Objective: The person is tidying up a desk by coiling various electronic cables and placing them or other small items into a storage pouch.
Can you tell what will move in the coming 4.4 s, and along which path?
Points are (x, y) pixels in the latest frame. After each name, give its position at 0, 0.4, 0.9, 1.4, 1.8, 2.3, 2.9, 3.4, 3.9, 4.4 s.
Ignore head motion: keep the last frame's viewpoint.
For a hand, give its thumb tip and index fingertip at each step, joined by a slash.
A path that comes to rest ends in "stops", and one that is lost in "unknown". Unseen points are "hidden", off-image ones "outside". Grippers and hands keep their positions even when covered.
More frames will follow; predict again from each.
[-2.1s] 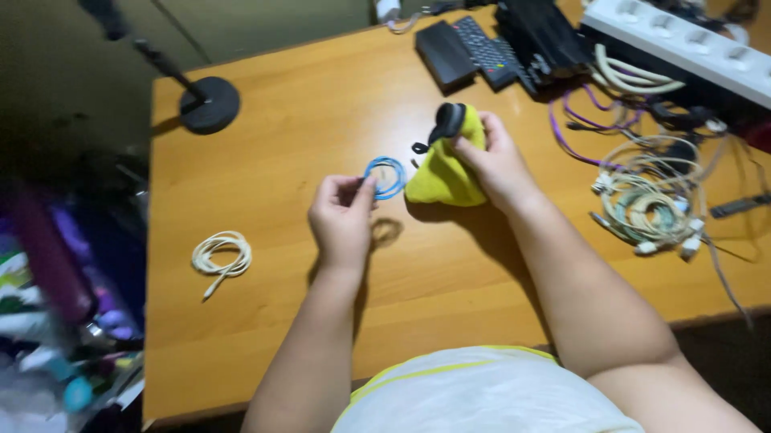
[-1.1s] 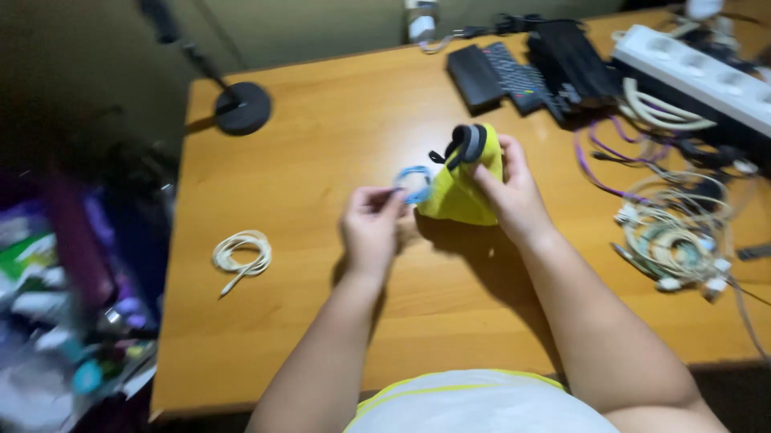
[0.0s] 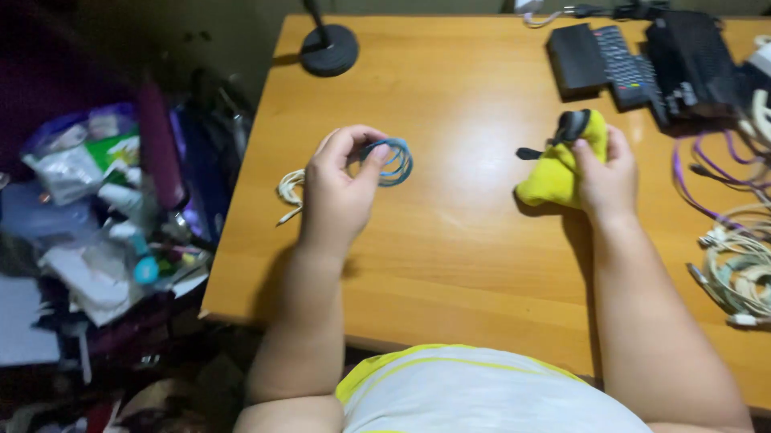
blue earphones: (389, 161) (293, 235) (310, 244) stops
yellow cloth with black trim: (561, 166) (568, 165) (563, 169) (583, 168) stops
long beige USB cable: outside outside outside outside outside outside outside outside outside (509, 128)
coiled cream cable: (741, 274) (741, 274) (741, 274) (741, 274) (741, 274) outside outside outside outside outside
left hand: (380, 148)/(372, 139) (288, 219)/(288, 211) (305, 226)/(296, 206) (400, 227)/(400, 212) (594, 311)/(602, 292) (603, 312)/(600, 298) (583, 295)/(577, 287) (572, 289)/(565, 281) (609, 287)/(615, 260) (496, 150)/(510, 158)
right hand: (578, 141)/(585, 126) (582, 142)/(591, 125) (575, 160)/(608, 115) (650, 284)/(658, 268) outside outside outside outside outside (605, 170)/(625, 81)

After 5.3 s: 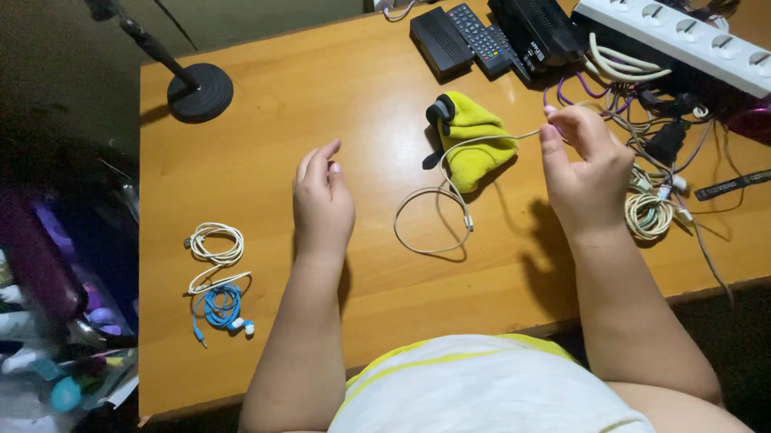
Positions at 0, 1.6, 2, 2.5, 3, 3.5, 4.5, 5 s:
yellow cloth with black trim: (472, 142) (472, 142) (472, 142) (477, 131) (439, 191) (408, 183) (446, 120) (418, 169)
long beige USB cable: (448, 162) (468, 105) (412, 78) (368, 79) (379, 90) (376, 96) (470, 52) (417, 82)
left hand: (334, 165)/(335, 144) (384, 190)/(379, 189) (379, 181)/(375, 185) (375, 170)/(377, 158) (383, 174)/(386, 151) (400, 190)/(397, 173) (392, 180)/(391, 165) (408, 179)/(408, 161)
right hand: (548, 129)/(552, 123) outside (483, 118)/(494, 82) (506, 101)/(481, 102) (449, 145)/(425, 160) (421, 180)/(403, 177) (467, 111)/(453, 102) (426, 168)/(415, 156)

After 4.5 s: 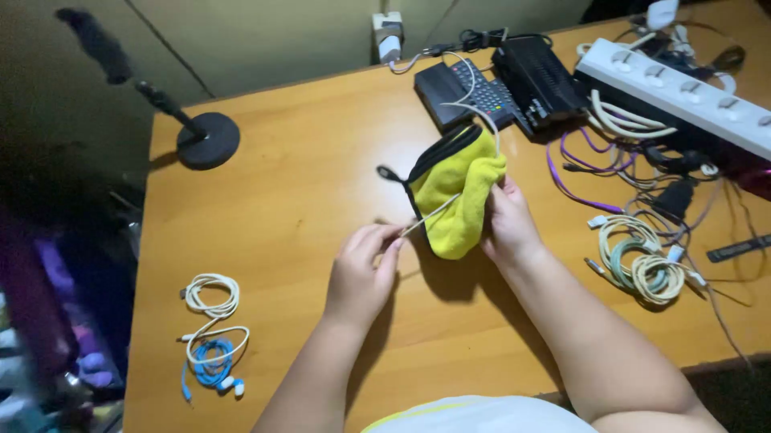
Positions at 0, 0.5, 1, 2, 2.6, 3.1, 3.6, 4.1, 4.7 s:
yellow cloth with black trim: (455, 190) (426, 235) (423, 212) (449, 227) (406, 227) (497, 179) (427, 225) (424, 220) (417, 227)
long beige USB cable: (482, 123) (427, 149) (435, 134) (469, 141) (438, 153) (467, 192) (452, 154) (478, 147) (457, 174)
left hand: (398, 245)/(398, 230) (415, 244)/(415, 228) (406, 244)/(407, 235) (440, 244)/(441, 233) (397, 249)/(399, 231) (390, 240)/(390, 232) (407, 269)/(407, 252) (415, 246)/(409, 229) (415, 245)/(412, 231)
right hand: (478, 176)/(464, 164) (435, 229)/(423, 215) (441, 209)/(427, 195) (463, 220)/(453, 212) (427, 229)/(414, 209) (519, 165)/(505, 148) (443, 217)/(432, 208) (438, 215)/(425, 207) (440, 226)/(428, 212)

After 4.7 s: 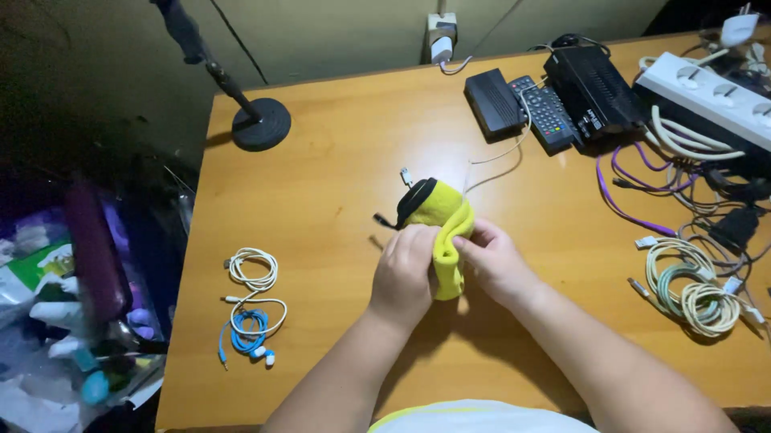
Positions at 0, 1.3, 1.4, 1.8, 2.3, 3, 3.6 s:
yellow cloth with black trim: (440, 229) (487, 203) (445, 226) (501, 191) (454, 234) (446, 234) (503, 197)
long beige USB cable: (488, 178) (479, 212) (488, 182) (478, 206) (497, 182) (482, 179) (483, 221)
left hand: (438, 245)/(437, 231) (429, 239)/(425, 233) (434, 240)/(434, 231) (416, 243)/(416, 236) (442, 245)/(445, 231) (428, 246)/(426, 237) (430, 245)/(431, 237)
right hand: (463, 230)/(452, 215) (520, 197)/(500, 173) (471, 229)/(459, 210) (519, 183)/(512, 166) (469, 231)/(460, 222) (464, 224)/(452, 214) (535, 181)/(517, 164)

